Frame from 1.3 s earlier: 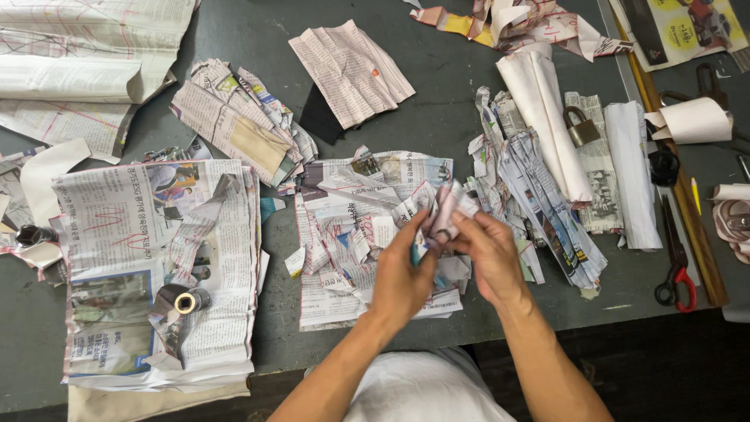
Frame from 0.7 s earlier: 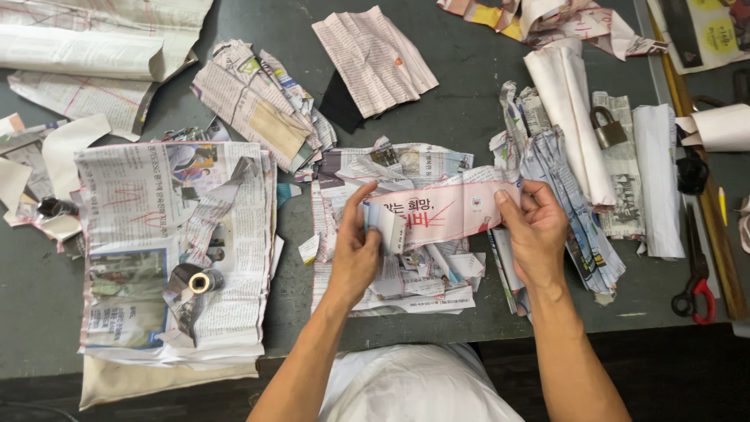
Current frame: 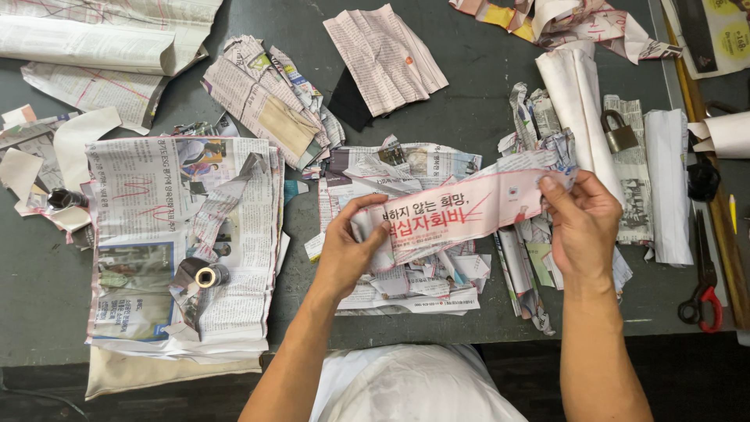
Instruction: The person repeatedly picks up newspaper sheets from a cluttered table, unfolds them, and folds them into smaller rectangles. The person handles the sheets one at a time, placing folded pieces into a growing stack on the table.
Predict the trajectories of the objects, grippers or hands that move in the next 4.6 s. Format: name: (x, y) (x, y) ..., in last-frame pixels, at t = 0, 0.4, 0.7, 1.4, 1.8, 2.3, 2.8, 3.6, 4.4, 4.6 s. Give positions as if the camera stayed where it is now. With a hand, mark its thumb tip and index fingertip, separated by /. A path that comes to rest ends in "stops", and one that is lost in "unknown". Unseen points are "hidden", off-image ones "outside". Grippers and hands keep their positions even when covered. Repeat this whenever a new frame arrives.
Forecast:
pink newspaper strip with red Korean headline: (451, 215) (455, 211) (445, 210) (412, 200) (444, 242) (474, 194) (422, 178) (279, 210) (151, 200) (181, 182)
narrow white newspaper strip with red pen marks: hidden hidden hidden hidden hidden hidden hidden hidden (285, 337) (366, 338)
newspaper piece with teal patch: hidden hidden hidden hidden hidden hidden hidden hidden (311, 354) (407, 355)
left hand: (390, 228)/(388, 202) (361, 220)/(357, 205) (346, 221)/(337, 203) (313, 165)/(308, 155) (456, 147)/(463, 117) (422, 101)/(411, 84) (308, 84)/(314, 77) (133, 107)/(142, 96) (237, 222)/(222, 200) (315, 206)/(307, 206)
right hand: (547, 182)/(556, 173) (564, 177)/(573, 162) (552, 187)/(566, 176) (520, 206)/(521, 198) (431, 162)/(425, 126) (462, 142)/(451, 133) (467, 180)/(451, 182) (375, 234)/(380, 240) (271, 301)/(274, 290) (344, 303)/(327, 297)

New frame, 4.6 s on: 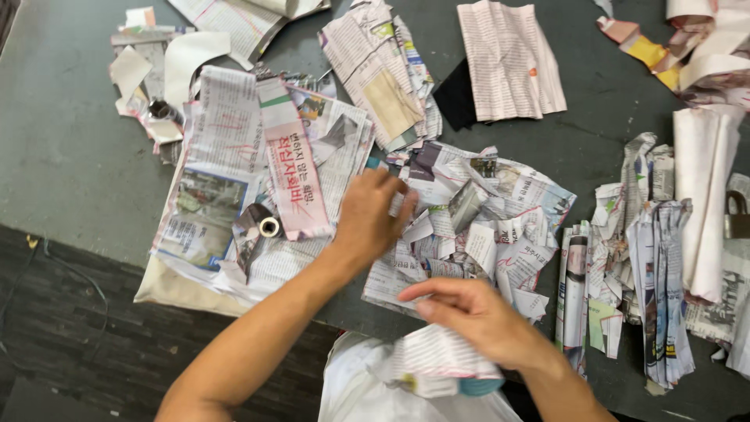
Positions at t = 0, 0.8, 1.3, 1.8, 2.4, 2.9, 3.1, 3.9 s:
narrow white newspaper strip with red pen marks: (436, 352) (481, 256) (506, 245) (533, 251) (467, 211) (313, 169) (313, 168) (315, 158)
newspaper piece with teal patch: (475, 383) (499, 322) (535, 297) (563, 287) (579, 297) (569, 311) (565, 317) (546, 343)
left hand: (407, 201)/(398, 198) (445, 271)/(468, 246) (423, 285)/(446, 255) (417, 292)/(432, 291) (321, 213)/(329, 206) (274, 88)/(267, 58) (273, 84)/(273, 60) (389, 246)/(388, 216)
right hand: (421, 309)/(401, 296) (507, 246)/(498, 241) (581, 221)/(573, 218) (649, 204)/(636, 209) (619, 218)/(621, 211) (360, 260)/(364, 235) (339, 262)/(343, 254) (517, 287)/(500, 271)

